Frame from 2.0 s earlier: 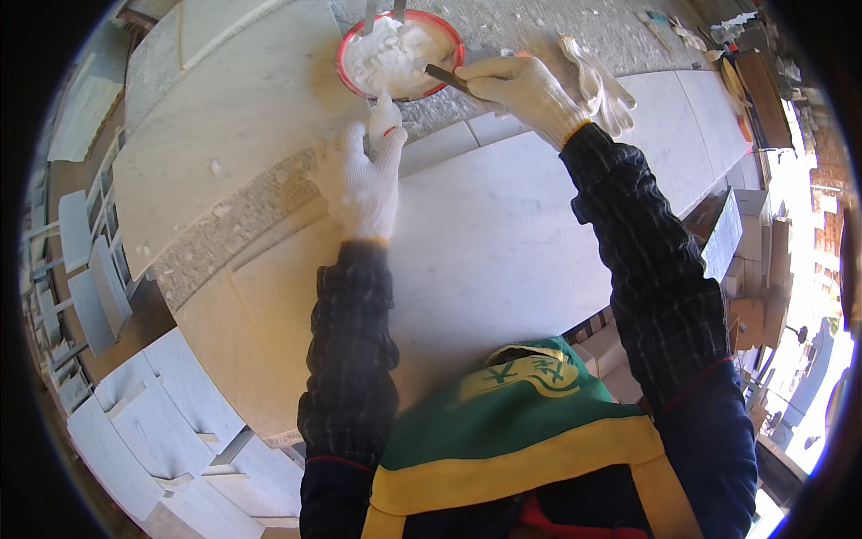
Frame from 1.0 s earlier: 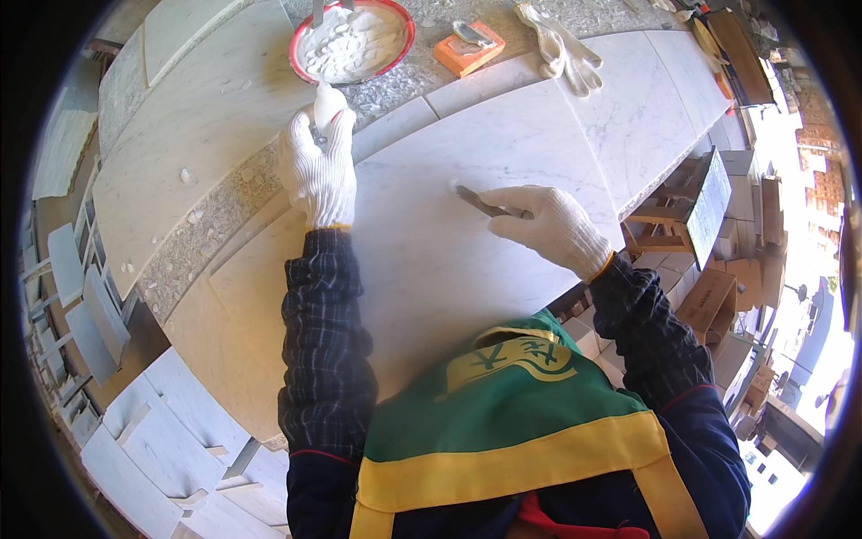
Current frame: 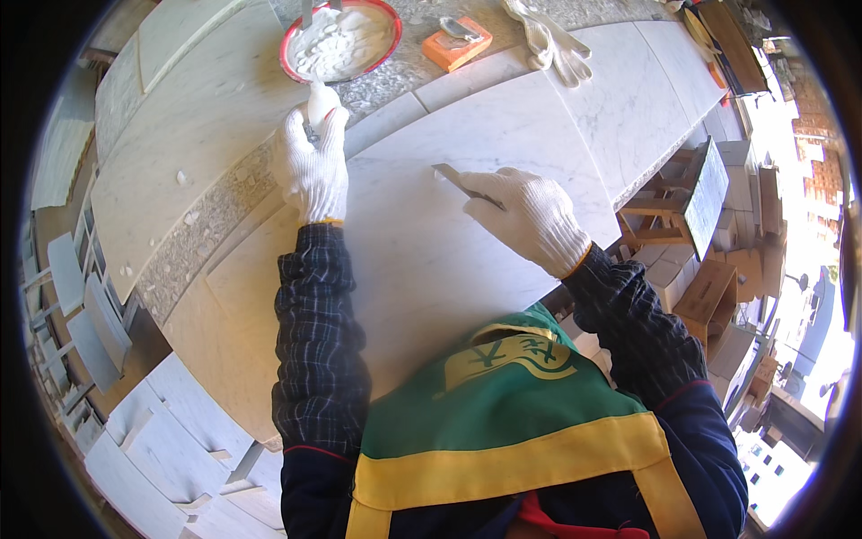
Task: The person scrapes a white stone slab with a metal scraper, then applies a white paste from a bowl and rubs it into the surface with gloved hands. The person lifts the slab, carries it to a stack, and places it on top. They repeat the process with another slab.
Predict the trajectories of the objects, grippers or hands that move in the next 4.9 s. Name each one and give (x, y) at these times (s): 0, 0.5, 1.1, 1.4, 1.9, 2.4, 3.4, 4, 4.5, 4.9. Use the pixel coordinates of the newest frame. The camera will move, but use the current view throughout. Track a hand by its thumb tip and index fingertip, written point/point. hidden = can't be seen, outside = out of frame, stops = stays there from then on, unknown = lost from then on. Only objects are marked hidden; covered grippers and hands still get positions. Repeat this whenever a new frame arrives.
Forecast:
flat metal scraper blade: (457, 179) (459, 196) (460, 195) (450, 183) (483, 246) stops
small white glue bottle with red label: (322, 105) (322, 104) (318, 117) (342, 166) (398, 196) (401, 190) (408, 187) stops
left hand: (345, 109)/(314, 109) (345, 109)/(321, 109) (338, 124)/(314, 117) (346, 190)/(316, 166) (380, 219)/(372, 189) (379, 212)/(371, 183) (389, 211)/(381, 181) stops
right hand: (477, 203)/(471, 190) (481, 220)/(475, 203) (482, 224)/(475, 200) (476, 213)/(467, 188) (511, 268)/(502, 247) stops

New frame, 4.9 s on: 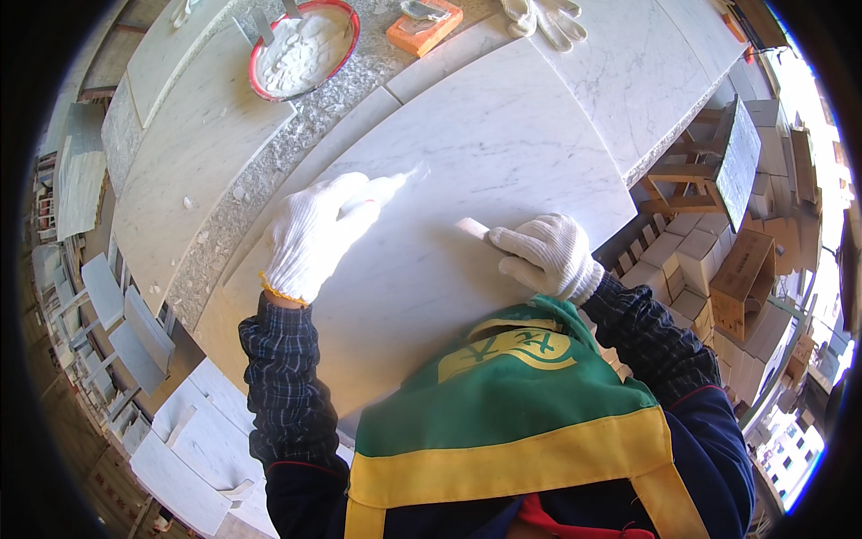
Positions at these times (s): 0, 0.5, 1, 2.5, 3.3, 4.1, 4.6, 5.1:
flat metal scraper blade: (477, 230) (477, 230) (477, 230) (496, 147) stops
small white glue bottle with red label: (382, 187) (382, 187) (382, 187) (309, 115) stops
left hand: (374, 211)/(362, 183) (372, 212)/(361, 183) (370, 210)/(359, 184) (316, 126)/(304, 122) (318, 162)/(288, 137) (428, 178)/(429, 138) (433, 191)/(410, 126) (447, 173)/(416, 119)

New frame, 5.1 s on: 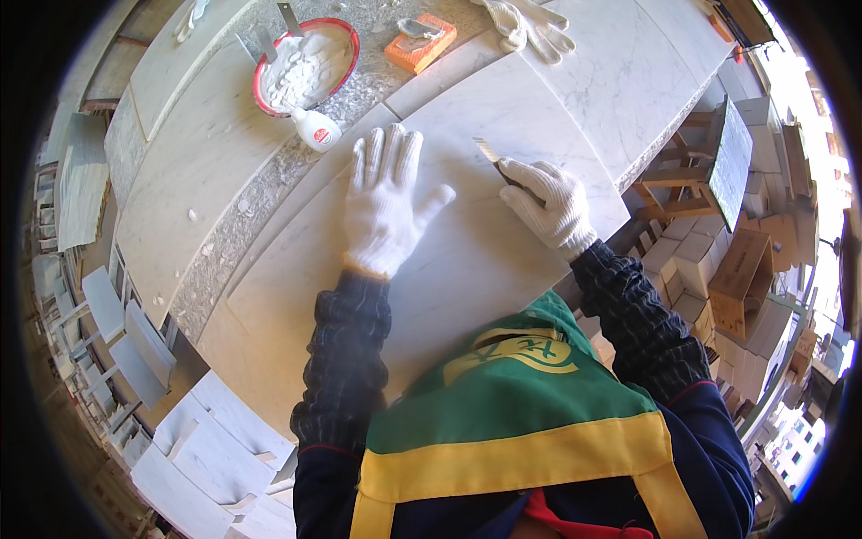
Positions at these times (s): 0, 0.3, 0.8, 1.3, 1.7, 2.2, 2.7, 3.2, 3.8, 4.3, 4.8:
flat metal scraper blade: (492, 155) (543, 139) (564, 149) (536, 196) (429, 275) (454, 183) (442, 179) (417, 174) (429, 170) (448, 170) (522, 149)
left hand: (445, 185)/(414, 133) (517, 244)/(505, 184) (336, 194)/(296, 168) (332, 190)/(299, 165) (410, 271)/(404, 244) (332, 262)/(316, 243) (339, 264)/(320, 242) (339, 264)/(318, 241) (339, 262)/(319, 240) (338, 261)/(320, 240) (481, 285)/(481, 256)
right hand: (509, 196)/(506, 167) (541, 165)/(545, 138) (573, 181)/(569, 156) (534, 226)/(534, 187) (445, 289)/(416, 256) (474, 213)/(461, 176) (464, 208)/(449, 175) (443, 204)/(421, 169) (455, 191)/(430, 161) (468, 190)/(445, 160) (527, 187)/(530, 144)

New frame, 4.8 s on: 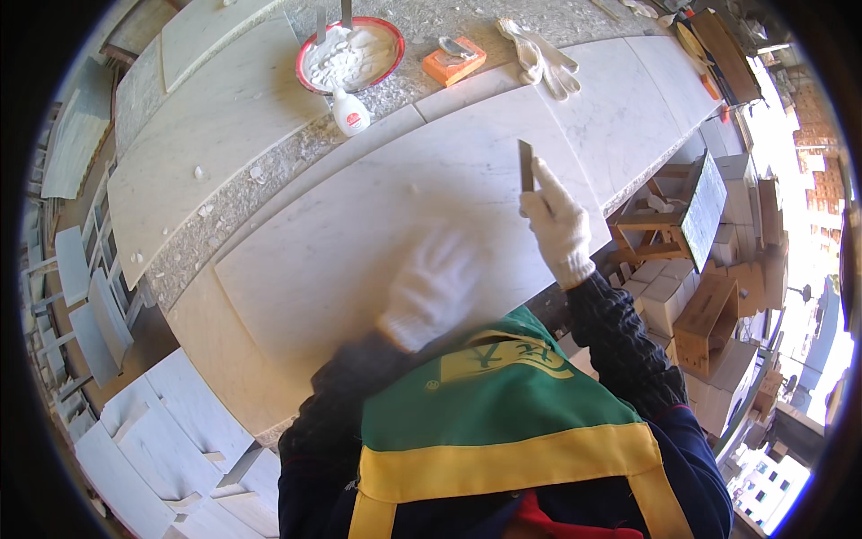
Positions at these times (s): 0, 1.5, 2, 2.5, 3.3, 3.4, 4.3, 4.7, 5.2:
flat metal scraper blade: (527, 167) (394, 173) (443, 124) (625, 179) (608, 283) (602, 286) (577, 338) (579, 345) (578, 325)
right hand: (527, 201)/(534, 164) (429, 165)/(407, 169) (487, 135)/(458, 114) (637, 207)/(635, 183) (612, 291)/(611, 280) (607, 293)/(604, 283) (582, 350)/(581, 340) (583, 356)/(581, 346) (582, 330)/(576, 322)

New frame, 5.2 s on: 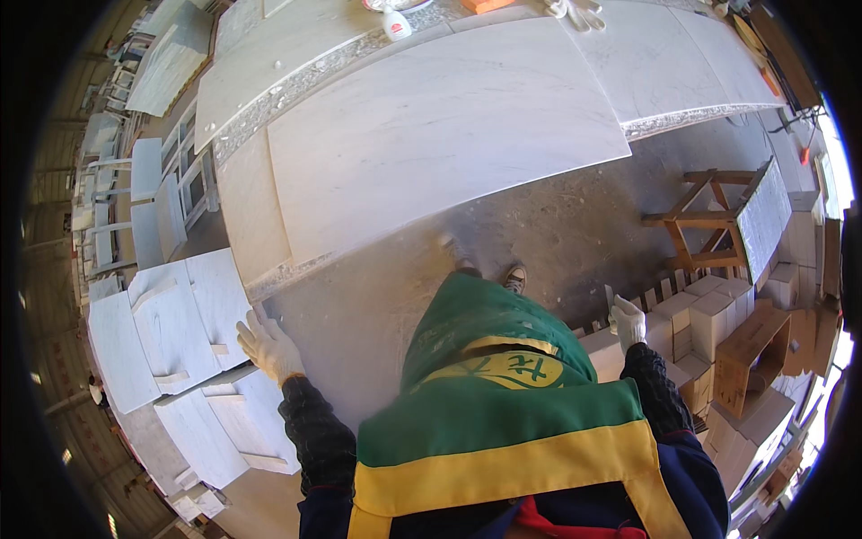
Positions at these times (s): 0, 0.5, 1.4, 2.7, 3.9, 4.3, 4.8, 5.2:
flat metal scraper blade: (610, 299) (605, 275) (639, 140) hidden hidden hidden hidden hidden
left hand: (267, 323)/(248, 314) (256, 275)/(243, 262) (284, 221)/(279, 210) (278, 195)/(277, 190) (280, 190)/(278, 182) stops
right hand: (613, 304)/(609, 296) (608, 282)/(602, 280) (660, 158)/(653, 144) (421, 62)/(432, 42) (528, 167)/(559, 131) (422, 225)/(414, 182) (483, 204)/(480, 165) (604, 178)/(622, 156)

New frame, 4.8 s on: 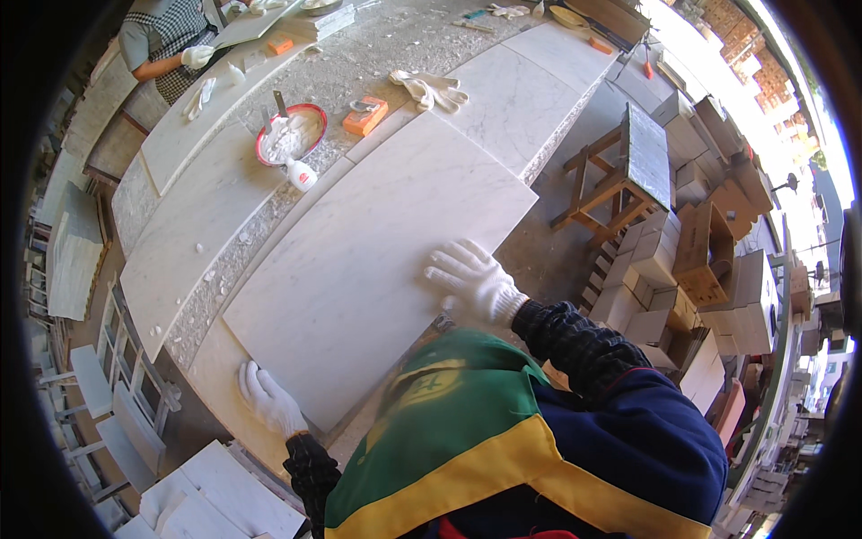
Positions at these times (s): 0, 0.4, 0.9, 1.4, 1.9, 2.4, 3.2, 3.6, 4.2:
left hand: (258, 371)/(251, 364) (257, 372)/(250, 365) (257, 372)/(250, 365) (261, 370)/(252, 363) (288, 436)/(273, 426) (277, 426)/(265, 416) (268, 411)/(260, 404) stops
right hand: (448, 301)/(431, 272) (523, 225)/(527, 200) (547, 248)/(549, 244) (463, 199)/(469, 168) (262, 322)/(248, 283) (386, 378)/(350, 354) (332, 369)/(307, 342) (377, 413)/(356, 412) (519, 238)/(506, 244)

